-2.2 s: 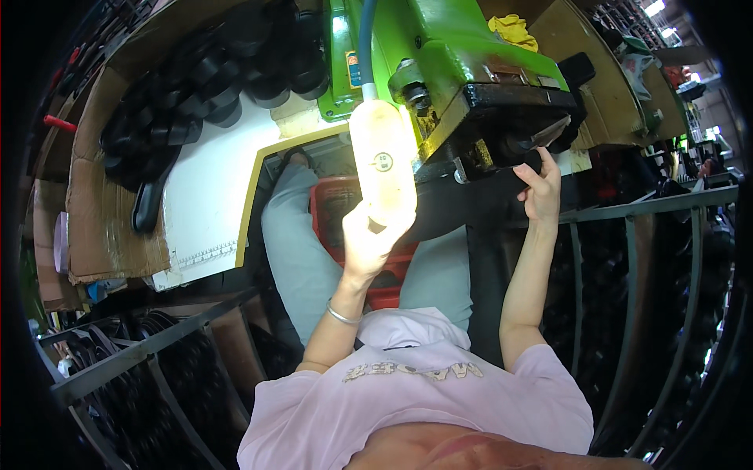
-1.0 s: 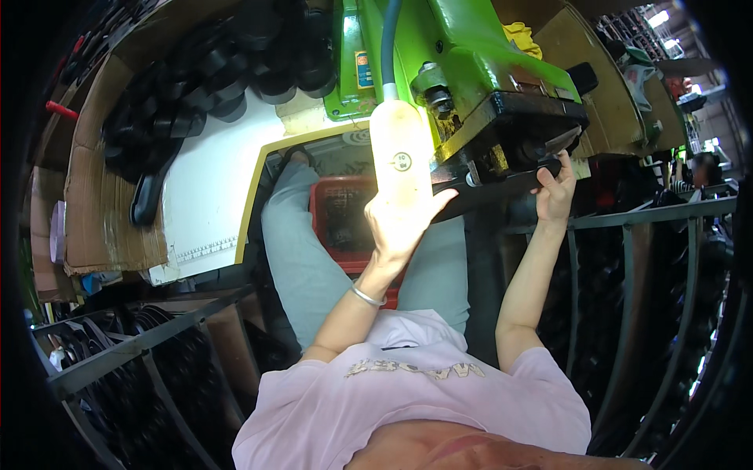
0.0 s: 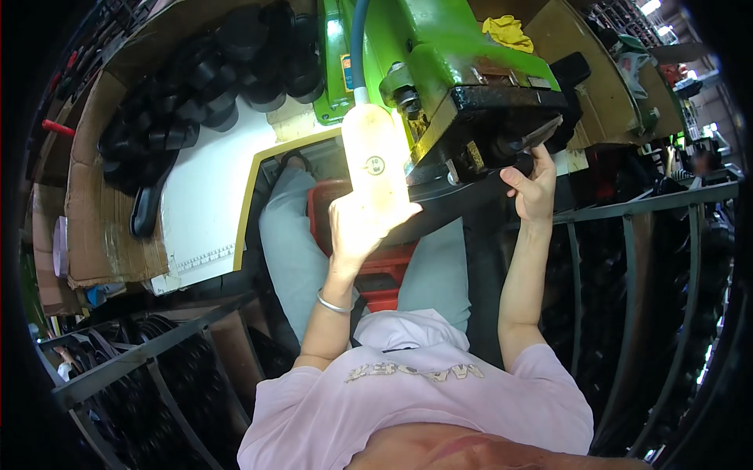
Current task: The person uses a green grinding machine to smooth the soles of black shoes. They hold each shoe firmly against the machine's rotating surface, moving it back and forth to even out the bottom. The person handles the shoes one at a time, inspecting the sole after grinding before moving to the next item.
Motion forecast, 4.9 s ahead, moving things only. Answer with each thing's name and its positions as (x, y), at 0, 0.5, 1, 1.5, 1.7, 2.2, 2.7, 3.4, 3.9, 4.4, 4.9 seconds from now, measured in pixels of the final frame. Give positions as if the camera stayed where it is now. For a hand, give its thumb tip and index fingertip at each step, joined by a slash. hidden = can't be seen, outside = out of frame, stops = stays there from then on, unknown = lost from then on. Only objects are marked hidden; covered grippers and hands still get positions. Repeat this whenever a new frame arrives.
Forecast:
black shoe sole: (438, 200) (417, 210) (413, 211) (380, 225) (388, 227) (384, 230) (376, 232) (375, 235) (377, 238) (377, 235) (412, 220)
left hand: (411, 210)/(393, 189) (367, 231)/(341, 226) (395, 214)/(366, 198) (345, 234)/(310, 222) (362, 241)/(331, 218) (387, 237)/(360, 208) (382, 237)/(355, 211) (382, 239)/(355, 215) (367, 254)/(340, 238) (367, 249)/(343, 239) (415, 231)/(401, 205)
right hand: (502, 169)/(513, 130) (463, 197)/(479, 150) (467, 191)/(479, 151) (417, 221)/(444, 183) (420, 225)/(451, 185) (422, 219)/(449, 180) (422, 220)/(450, 183) (420, 224)/(448, 186) (400, 238)/(433, 196) (400, 231)/(433, 193) (398, 259)/(414, 217)

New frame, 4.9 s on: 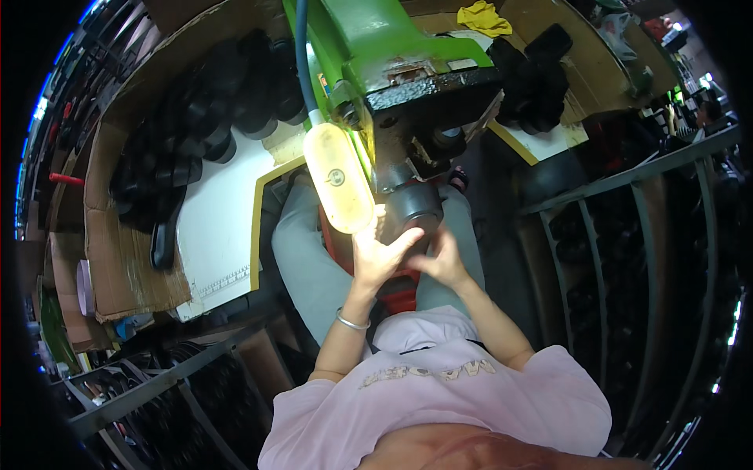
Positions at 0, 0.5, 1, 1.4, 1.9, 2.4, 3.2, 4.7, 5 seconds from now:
black shoe sole: (409, 221) (436, 212) (461, 53) (456, 62) (452, 44) hidden hidden hidden hidden
black shoe sole: hidden hidden hidden hidden (204, 84) (366, 275) (414, 244) (403, 213) (397, 214)
left hand: (416, 231)/(399, 208) (418, 239)/(392, 221) (440, 204)/(433, 194) (271, 187)/(270, 188) (207, 97)/(215, 73) (333, 309)/(328, 287) (417, 217)/(406, 210) (358, 245)/(336, 226) (344, 255)/(324, 231)
right hand: (405, 261)/(416, 217) (498, 207)/(504, 194) (481, 84)/(483, 63) (471, 80)/(471, 79) (480, 113)/(489, 90) (401, 267)/(366, 224) (405, 301)/(396, 270) (471, 161)/(471, 148) (464, 182)/(468, 165)

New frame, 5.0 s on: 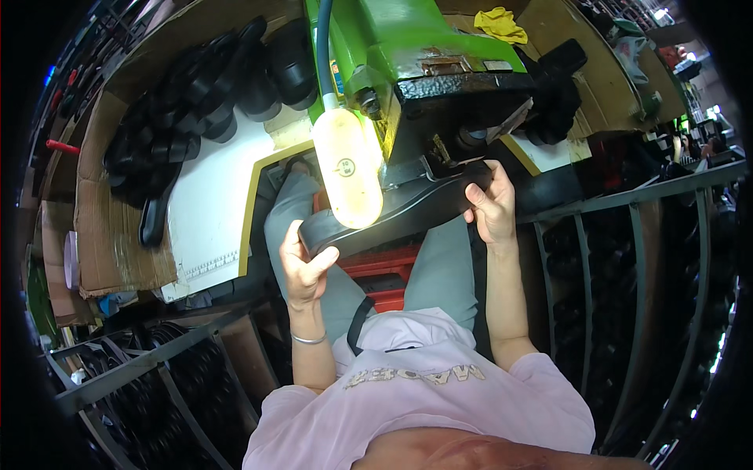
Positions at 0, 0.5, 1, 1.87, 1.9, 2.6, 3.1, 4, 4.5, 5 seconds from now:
black shoe sole: (398, 211) (387, 220) (396, 214) (370, 232) (370, 229) (373, 223) (406, 237) (438, 206) (435, 198) (443, 190)
left hand: (339, 249)/(321, 222) (322, 248)/(307, 224) (358, 241)/(335, 222) (365, 244)/(344, 225) (374, 238)/(354, 221) (370, 228)/(357, 229) (396, 224)/(392, 226) (391, 226)/(380, 209) (388, 218)/(380, 208) (406, 204)/(388, 202)
right hand: (469, 185)/(473, 169) (455, 185)/(461, 172) (447, 199)/(455, 184) (411, 209)/(418, 189) (412, 210)/(420, 190) (384, 219)/(394, 201) (393, 295)/(384, 270) (493, 212)/(506, 181) (494, 175)/(498, 145) (495, 179)/(509, 143)

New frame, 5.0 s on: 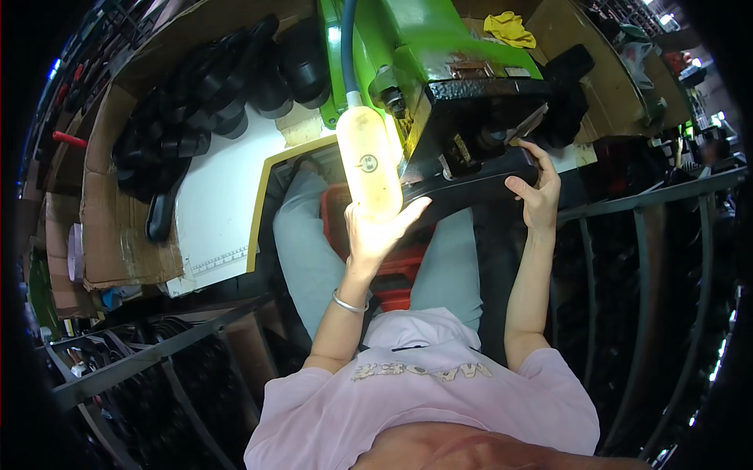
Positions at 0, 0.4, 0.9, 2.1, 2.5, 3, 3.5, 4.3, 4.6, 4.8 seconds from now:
black shoe sole: (453, 192) (434, 205) (434, 199) (401, 214) (388, 237) (430, 240) (455, 232) (441, 52) (449, 51) hidden
left hand: (416, 204)/(399, 201) (391, 215)/(380, 198) (415, 218)/(390, 208) (402, 225)/(381, 206) (382, 247)/(368, 237) (395, 264)/(403, 237) (413, 257)/(413, 257) (286, 90)/(300, 91) (304, 103)/(292, 62) (317, 89)/(309, 61)
right hand: (504, 181)/(518, 146) (480, 186)/(494, 146) (472, 197)/(493, 158) (434, 217)/(457, 178) (390, 231)/(420, 193) (455, 244)/(464, 199) (476, 244)/(488, 200) (442, 102)/(450, 94) (455, 103)/(460, 98) (463, 104)/(465, 90)

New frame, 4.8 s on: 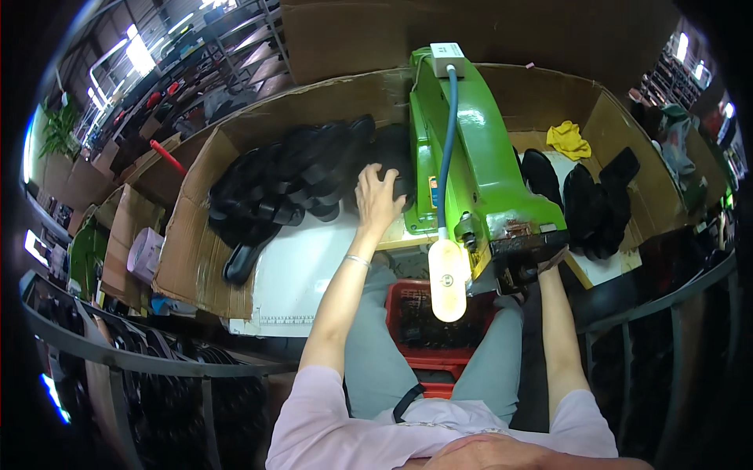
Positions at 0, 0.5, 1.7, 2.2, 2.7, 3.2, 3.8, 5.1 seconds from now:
black shoe sole: (392, 159) (349, 295) (501, 321) (454, 318) (511, 299) (471, 315) (476, 313) (460, 318)
left hand: (399, 195)/(395, 170) (296, 309)/(281, 293) (463, 333)/(457, 315) (406, 342)/(397, 321) (482, 329)/(473, 302) (427, 336)/(421, 313) (428, 329)/(419, 311) (435, 326)/(422, 315)
right hand: (520, 220)/(522, 207) (444, 333)/(467, 293) (547, 331)/(553, 317) (508, 306)/(518, 292) (567, 277)/(575, 264) (532, 296)/(539, 284) (533, 300)/(540, 289) (493, 308)/(503, 296)

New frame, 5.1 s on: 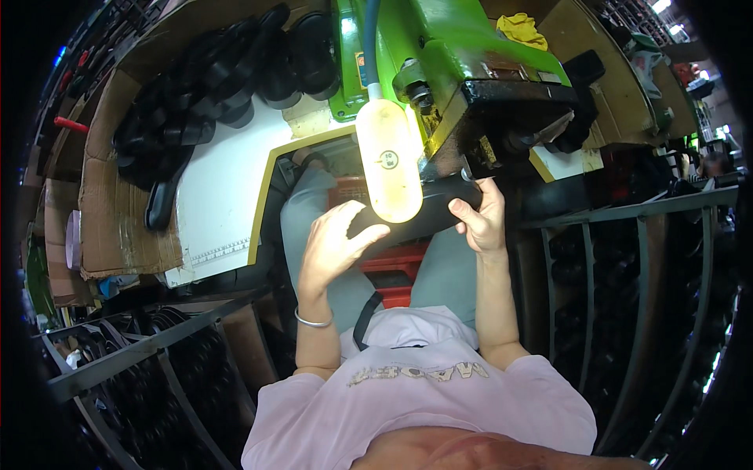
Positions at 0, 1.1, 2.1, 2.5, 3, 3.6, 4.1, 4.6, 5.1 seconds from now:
black shoe sole: (412, 214) (400, 220) (414, 226) (444, 230) (455, 201) (478, 189) (459, 195) (468, 186) (429, 199)
left hand: (383, 226)/(365, 215) (387, 223)/(379, 216) (423, 215)/(416, 206) (421, 223)/(414, 210) (409, 217)/(397, 198) (430, 212)/(413, 197) (395, 211)/(386, 200) (428, 201)/(408, 191) (382, 224)/(359, 212)
right hand: (451, 200)/(461, 186) (408, 210)/(422, 196) (429, 218)/(436, 193) (470, 270)/(471, 248) (515, 173)/(520, 148) (537, 186)/(552, 158) (514, 177)/(529, 145) (515, 174)/(532, 138) (459, 209)/(483, 168)

